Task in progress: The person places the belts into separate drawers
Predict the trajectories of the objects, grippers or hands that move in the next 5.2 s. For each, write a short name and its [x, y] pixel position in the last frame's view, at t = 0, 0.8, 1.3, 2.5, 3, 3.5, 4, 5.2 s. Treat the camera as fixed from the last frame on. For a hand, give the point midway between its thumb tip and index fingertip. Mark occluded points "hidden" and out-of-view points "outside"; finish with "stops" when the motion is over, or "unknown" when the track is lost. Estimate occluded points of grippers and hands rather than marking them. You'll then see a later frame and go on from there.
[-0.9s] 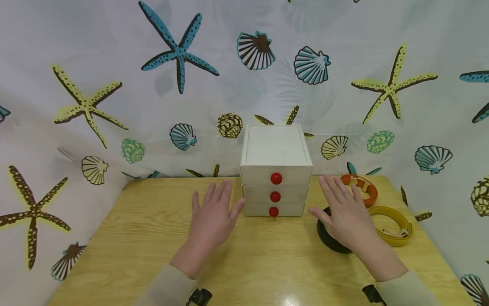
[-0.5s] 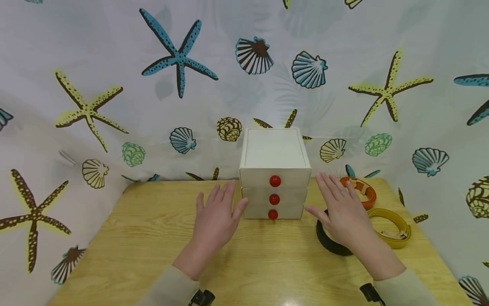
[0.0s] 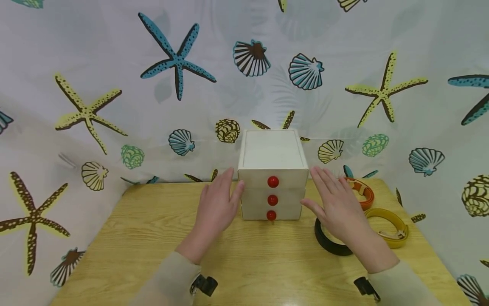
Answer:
left hand: [226, 173] [227, 152] [229, 145] [231, 152] [228, 154] [225, 154] [222, 152] [223, 149]
right hand: [288, 182] [278, 184] [270, 189] [261, 184] [256, 185] [251, 186] stops

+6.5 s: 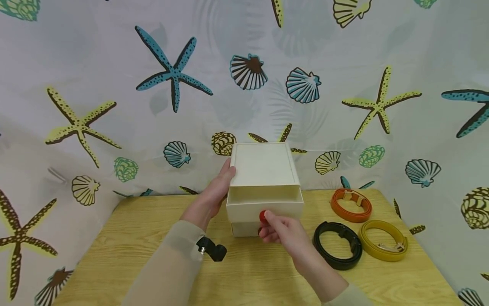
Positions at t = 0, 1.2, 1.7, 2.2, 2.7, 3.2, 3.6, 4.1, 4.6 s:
white top drawer with red knob: [265, 204] [266, 212] [266, 214] [267, 216] stops
right hand: [247, 212] [248, 227] [249, 232] [249, 236] [250, 241] [250, 242] [250, 243] [253, 246] [262, 249]

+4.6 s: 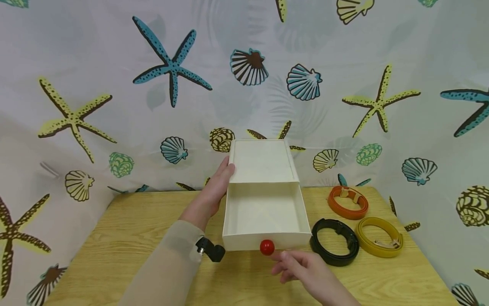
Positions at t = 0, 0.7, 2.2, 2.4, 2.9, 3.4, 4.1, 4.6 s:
right hand: [261, 246] [279, 252] [309, 239] [310, 240] [310, 245] stops

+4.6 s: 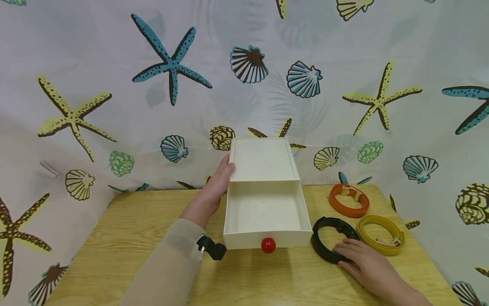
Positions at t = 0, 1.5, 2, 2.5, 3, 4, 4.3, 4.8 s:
coiled black belt: [335, 240] [338, 235] [341, 226] [346, 215] [348, 206] [329, 193] [318, 191] [299, 196]
right hand: [313, 246] [317, 242] [320, 236] [326, 228] [326, 218] [314, 207] [305, 206] [289, 210]

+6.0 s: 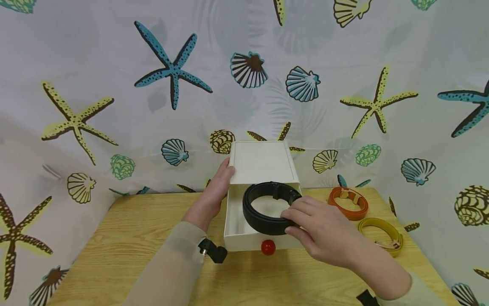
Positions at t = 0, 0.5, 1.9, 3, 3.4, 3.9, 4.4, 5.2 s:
coiled black belt: [273, 207] [270, 208] [263, 205] stops
right hand: [267, 218] [264, 216] [256, 209] [255, 211] [256, 207] [259, 207] [262, 215] [267, 229]

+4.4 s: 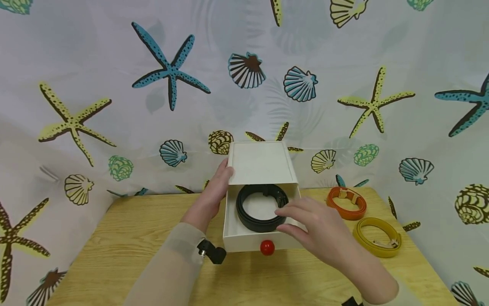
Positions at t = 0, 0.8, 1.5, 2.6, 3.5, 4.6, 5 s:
right hand: [261, 215] [265, 229] [267, 237] [261, 244] [255, 245] [251, 243] [251, 240]

